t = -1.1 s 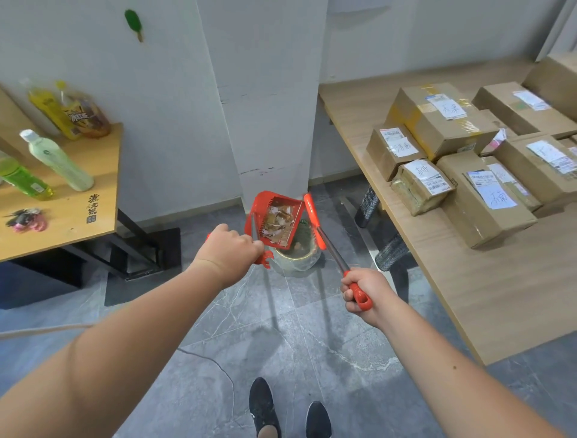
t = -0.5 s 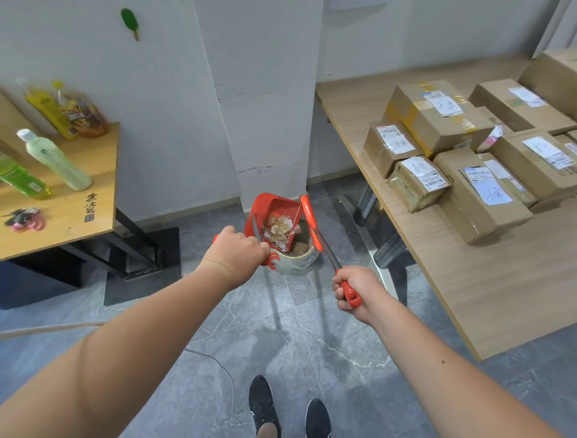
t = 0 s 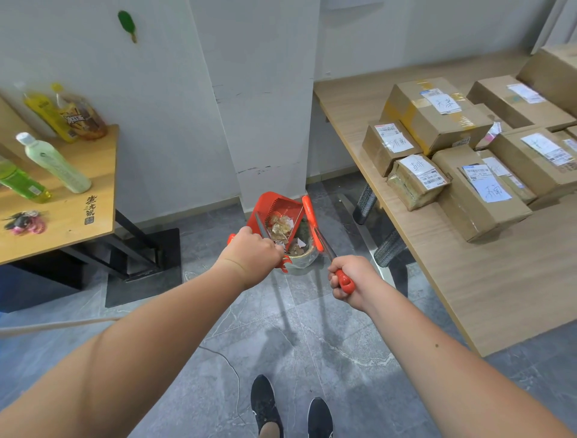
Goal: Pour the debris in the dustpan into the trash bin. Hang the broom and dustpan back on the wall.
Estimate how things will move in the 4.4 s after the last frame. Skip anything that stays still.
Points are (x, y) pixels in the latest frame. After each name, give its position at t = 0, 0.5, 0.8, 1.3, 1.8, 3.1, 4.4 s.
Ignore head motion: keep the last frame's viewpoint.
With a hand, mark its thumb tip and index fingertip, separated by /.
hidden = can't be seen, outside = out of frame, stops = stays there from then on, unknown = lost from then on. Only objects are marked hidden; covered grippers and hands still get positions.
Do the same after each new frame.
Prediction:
red long-handled dustpan: (270, 221) (282, 217) (285, 217) (288, 213) (295, 212) (157, 219) (135, 116)
red broom with metal handle: (323, 242) (326, 242) (330, 246) (333, 243) (336, 237) (130, 95) outside
left hand: (262, 248)/(268, 253) (282, 259)/(287, 261) (278, 255)/(283, 258) (274, 242)/(278, 243) (269, 227)/(276, 229) (143, 74)/(102, 70) (113, 12)/(81, 10)
right hand: (332, 275)/(334, 269) (331, 273)/(335, 267) (336, 277)/(341, 271) (340, 277)/(344, 272) (335, 268)/(339, 259) outside outside

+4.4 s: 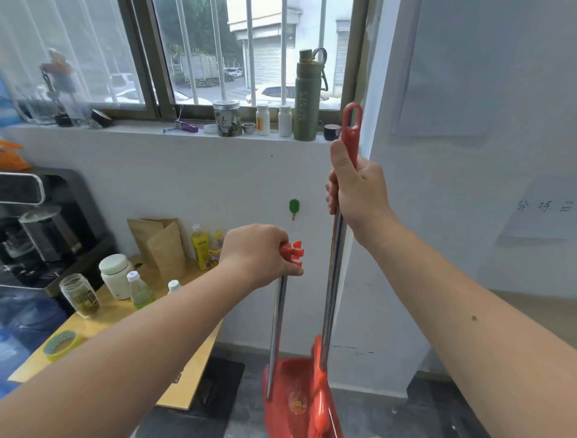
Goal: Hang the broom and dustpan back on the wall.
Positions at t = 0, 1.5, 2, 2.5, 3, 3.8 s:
red long-handled dustpan: (284, 384) (258, 304) (261, 303) (269, 288) (277, 280) (278, 294)
red broom with metal handle: (334, 275) (278, 237) (273, 250) (279, 258) (284, 265) (285, 274)
left hand: (307, 264)/(280, 254) (291, 235)/(269, 226) (292, 247)/(271, 241) (293, 261)/(278, 259) (291, 268)/(280, 267) (293, 271)/(286, 271)
right hand: (332, 142)/(331, 175) (284, 142)/(286, 171) (279, 167)/(281, 192) (284, 202)/(283, 220) (288, 220)/(286, 232) (288, 228)/(286, 240)

